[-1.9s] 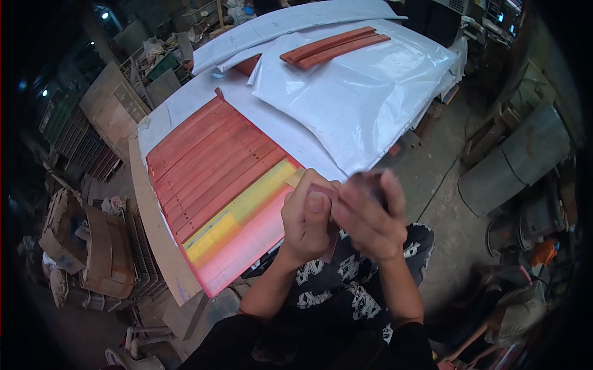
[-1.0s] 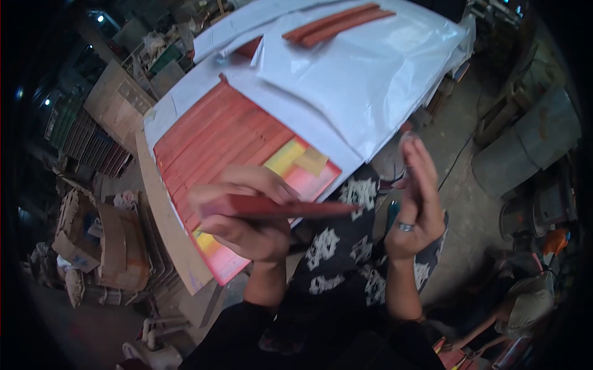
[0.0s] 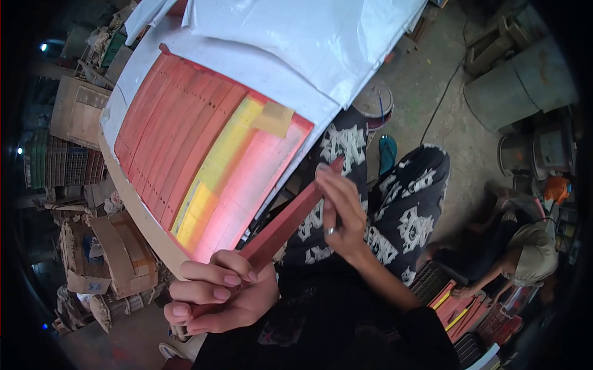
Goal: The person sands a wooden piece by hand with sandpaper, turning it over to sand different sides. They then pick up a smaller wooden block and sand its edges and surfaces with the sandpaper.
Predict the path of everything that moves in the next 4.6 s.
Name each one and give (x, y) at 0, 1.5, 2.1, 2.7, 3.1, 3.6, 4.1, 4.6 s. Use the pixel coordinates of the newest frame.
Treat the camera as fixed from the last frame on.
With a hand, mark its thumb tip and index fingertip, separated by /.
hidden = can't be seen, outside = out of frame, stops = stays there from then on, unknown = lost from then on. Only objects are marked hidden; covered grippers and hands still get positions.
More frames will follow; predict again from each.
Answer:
red wooden slat: (281, 228) (273, 225) (253, 230) (244, 268) (286, 311) (275, 316) (251, 313) (247, 266)
left hand: (191, 341)/(181, 309) (204, 320)/(187, 284) (190, 318)/(167, 289) (202, 341)/(183, 310) (235, 361)/(202, 325) (241, 360)/(200, 311) (213, 350)/(192, 318) (176, 333)/(171, 303)
right hand: (331, 200)/(322, 176) (329, 188)/(327, 170) (332, 189)/(326, 174) (328, 187)/(325, 172) (326, 183)/(323, 172) (321, 187)/(319, 175) (325, 185)/(324, 173) (334, 176)/(332, 164)

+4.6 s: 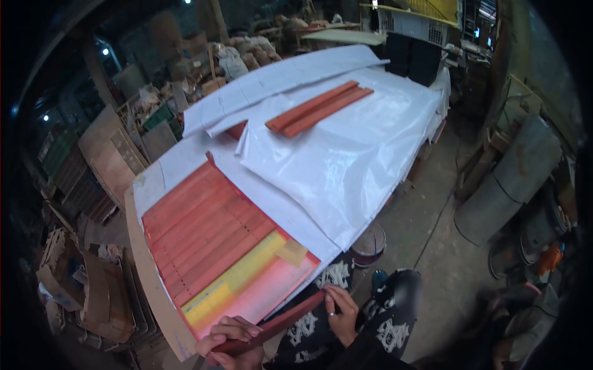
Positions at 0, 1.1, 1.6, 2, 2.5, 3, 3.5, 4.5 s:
red wooden slat: (282, 323) (292, 312) (289, 315) (291, 318) (297, 323) (295, 329) (283, 334) (265, 339)
folded sandpaper piece: (327, 290) (331, 284) (329, 285) (322, 290) (319, 298) (310, 310) (295, 318) (282, 324)
left hand: (216, 356)/(219, 338) (213, 369)/(219, 338) outside/(226, 338) outside/(235, 338) outside/(245, 342) outside/(254, 343) outside/(244, 342) outside/(235, 326)
right hand: (330, 295)/(329, 287) (333, 293)/(332, 285) (329, 298)/(328, 289) (321, 305)/(322, 294) (320, 312)/(318, 304) (311, 324)/(311, 315) (298, 332)/(297, 324) (282, 353)/(278, 338)

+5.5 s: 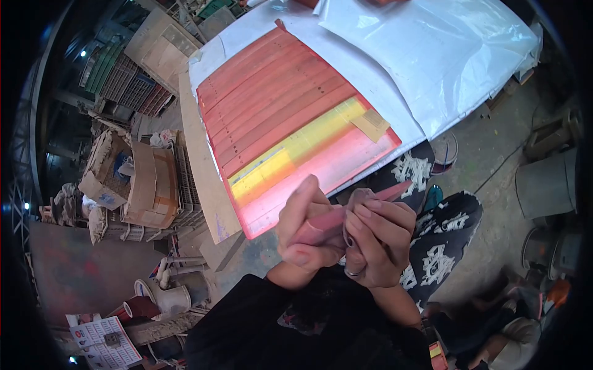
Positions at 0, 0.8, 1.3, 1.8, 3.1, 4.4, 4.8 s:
red wooden slat: (335, 218) (329, 221) (359, 212) (361, 217) (351, 226) (360, 211) (360, 208)
folded sandpaper piece: (358, 199) (351, 205) (333, 215) (315, 232) (370, 215) (403, 189) (413, 185)
left hand: (295, 267)/(291, 173) (264, 261)/(286, 214) (272, 270)/(295, 223) (264, 289)/(284, 240) (256, 305)/(278, 248) (247, 270)/(275, 227) (243, 268)/(274, 225)
right hand: (343, 259)/(341, 225) (336, 250)/(337, 228) (325, 262)/(324, 238) (304, 268)/(312, 257) (366, 240)/(371, 223) (399, 207)/(404, 194) (406, 198)/(410, 188)

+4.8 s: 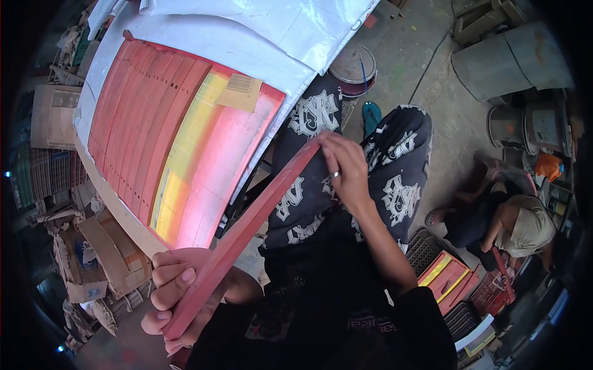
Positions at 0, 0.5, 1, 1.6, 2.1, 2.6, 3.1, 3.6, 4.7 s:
red wooden slat: (252, 222) (247, 221) (246, 216) (247, 220) (248, 220) (245, 223) (220, 246) (170, 297) (232, 227)
folded sandpaper piece: (324, 136) (316, 142) (344, 127) (320, 142) (329, 137) (309, 152) (287, 163) (178, 264) (322, 134)
left hand: (172, 354)/(166, 308) (163, 346)/(157, 299) (155, 337)/(148, 293) (159, 341)/(151, 296) (160, 341)/(154, 295) (167, 349)/(153, 297) (171, 352)/(154, 298) (174, 350)/(146, 298) (149, 337)/(147, 292)
right hand: (324, 155)/(322, 142) (323, 155)/(321, 144) (345, 141)/(343, 131) (324, 160)/(322, 146) (328, 153)/(326, 140) (319, 163)/(316, 151) (293, 189)/(288, 173) (202, 297)/(185, 291) (326, 149)/(322, 135)

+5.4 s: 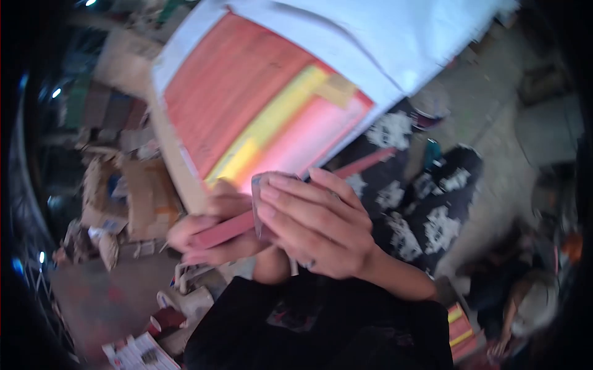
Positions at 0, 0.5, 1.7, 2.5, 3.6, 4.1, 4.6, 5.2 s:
red wooden slat: (248, 221) (311, 170) (298, 183) (268, 193) (217, 222) (223, 217) (284, 190) (324, 178)
folded sandpaper piece: (265, 199) (405, 141) (378, 142) (307, 162) (244, 199) (246, 200) (347, 148) (392, 138)
left hand: (179, 256)/(203, 219) (167, 226)/(179, 186) (188, 252)/(185, 190) (198, 264)/(189, 189) (199, 269)/(197, 184) (192, 262)/(191, 179) (182, 243)/(193, 185) (182, 255)/(195, 193)
right hand: (283, 226)/(273, 208) (405, 155)/(405, 145) (373, 163)/(371, 149) (305, 194)/(302, 184) (251, 236)/(243, 227) (258, 229)/(247, 224) (341, 179)/(340, 162) (389, 152)/(391, 139)

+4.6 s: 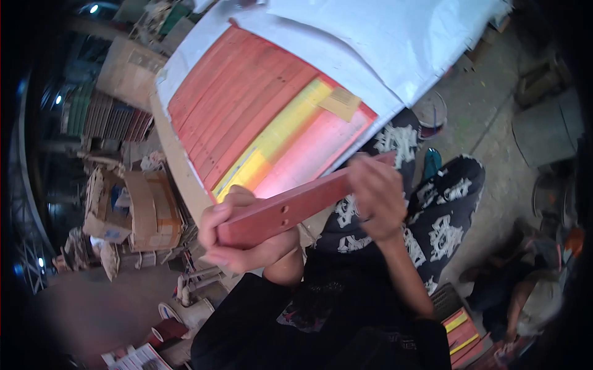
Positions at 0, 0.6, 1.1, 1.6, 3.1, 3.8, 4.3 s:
red wooden slat: (301, 203) (337, 191) (350, 193) (339, 192) (356, 193) (357, 197) (362, 193)
folded sandpaper piece: (357, 162) (397, 150) (383, 161) (342, 184) (363, 182) (369, 170) (397, 169)
left hand: (200, 256)/(211, 198) (202, 268)/(214, 206) (213, 251)/(245, 209) (214, 225)/(247, 201) (246, 242)/(271, 227) (244, 257)/(268, 241) (254, 250)/(273, 236)
right hand: (351, 192)/(350, 175) (394, 165)/(396, 151) (385, 178)/(387, 164) (351, 207)/(348, 188) (370, 197)/(373, 183) (371, 193)/(374, 180) (389, 189)/(391, 176)

